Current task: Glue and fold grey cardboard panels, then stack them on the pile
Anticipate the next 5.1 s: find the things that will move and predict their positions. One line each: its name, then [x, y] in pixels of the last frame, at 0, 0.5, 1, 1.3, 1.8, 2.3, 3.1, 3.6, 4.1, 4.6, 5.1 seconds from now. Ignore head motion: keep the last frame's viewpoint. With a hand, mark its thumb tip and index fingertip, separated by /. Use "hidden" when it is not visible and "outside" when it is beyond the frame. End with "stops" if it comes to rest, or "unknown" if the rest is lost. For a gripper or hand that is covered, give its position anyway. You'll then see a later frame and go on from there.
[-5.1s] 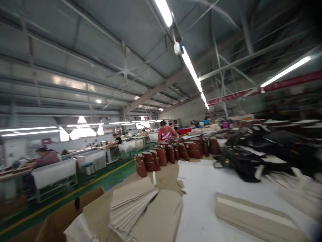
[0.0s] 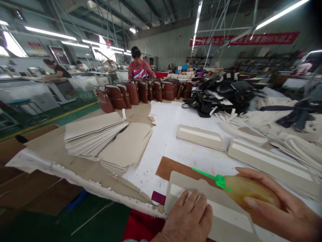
glue bottle with green nozzle: [249, 193] [208, 177] [202, 175] [199, 172] [194, 169] [195, 168] [208, 170] [222, 174] [243, 181] [269, 193] [300, 207]
left hand: [223, 239]/[209, 206] [212, 221]/[210, 206] [211, 221]/[209, 206] [208, 219]/[209, 207] [208, 220]/[208, 206] [215, 228]/[208, 207] outside/[209, 206] outside/[209, 206] outside/[209, 206] [214, 239]/[208, 205] [210, 238]/[208, 206]
right hand: [241, 194]/[237, 173] [201, 175]/[205, 169] [196, 171]/[200, 171] [191, 169]/[197, 171] [189, 165]/[195, 169] [191, 164]/[197, 167] [203, 166]/[210, 169] [216, 169]/[223, 173] [234, 175]/[244, 182] [255, 182]/[265, 192] [285, 191]/[291, 200]

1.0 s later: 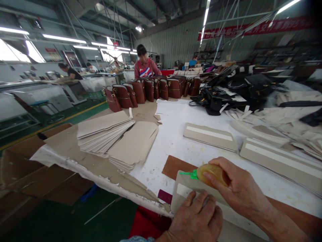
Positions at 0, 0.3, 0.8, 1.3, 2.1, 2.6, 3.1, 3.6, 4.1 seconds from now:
glue bottle with green nozzle: [211, 175] [208, 172] [202, 169] [203, 168] [217, 171] [234, 176] [258, 185] [290, 200] outside
left hand: [220, 225]/[219, 208] [217, 222]/[218, 209] [217, 222]/[217, 209] [224, 232]/[217, 209] outside/[218, 208] outside/[219, 208] outside/[218, 208] outside/[217, 208] [219, 241]/[217, 208]
right hand: [204, 172]/[208, 171] [199, 169]/[205, 172] [196, 165]/[203, 169] [199, 164]/[205, 168] [212, 166]/[220, 170] [226, 170]/[235, 175] [247, 177]/[259, 186] [273, 186]/[285, 198] [310, 198]/[318, 210]

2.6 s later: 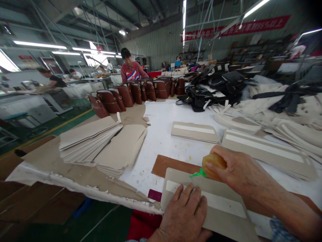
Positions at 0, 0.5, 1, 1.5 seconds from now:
glue bottle with green nozzle: [214, 166] [234, 171] [259, 179] [290, 189]
left hand: [218, 234]/[205, 198] [217, 234]/[205, 198] [211, 229]/[204, 198] [208, 229]/[204, 198]
right hand: [208, 162]/[215, 165] [225, 165]/[235, 171] [246, 170]/[256, 179] [275, 175]/[282, 184]

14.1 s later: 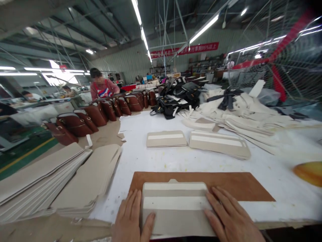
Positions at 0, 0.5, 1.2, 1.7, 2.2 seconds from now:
grey cardboard panel with white strip: [175, 207] [195, 172] [211, 142] [219, 144] [219, 144]

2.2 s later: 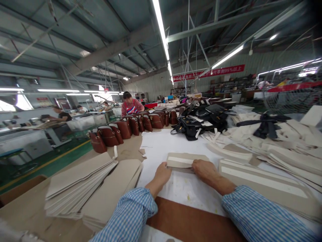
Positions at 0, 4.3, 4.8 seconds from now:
grey cardboard panel with white strip: [187, 161] outside outside
left hand: [174, 165]/[171, 164] outside outside
right hand: [192, 170]/[194, 167] outside unknown

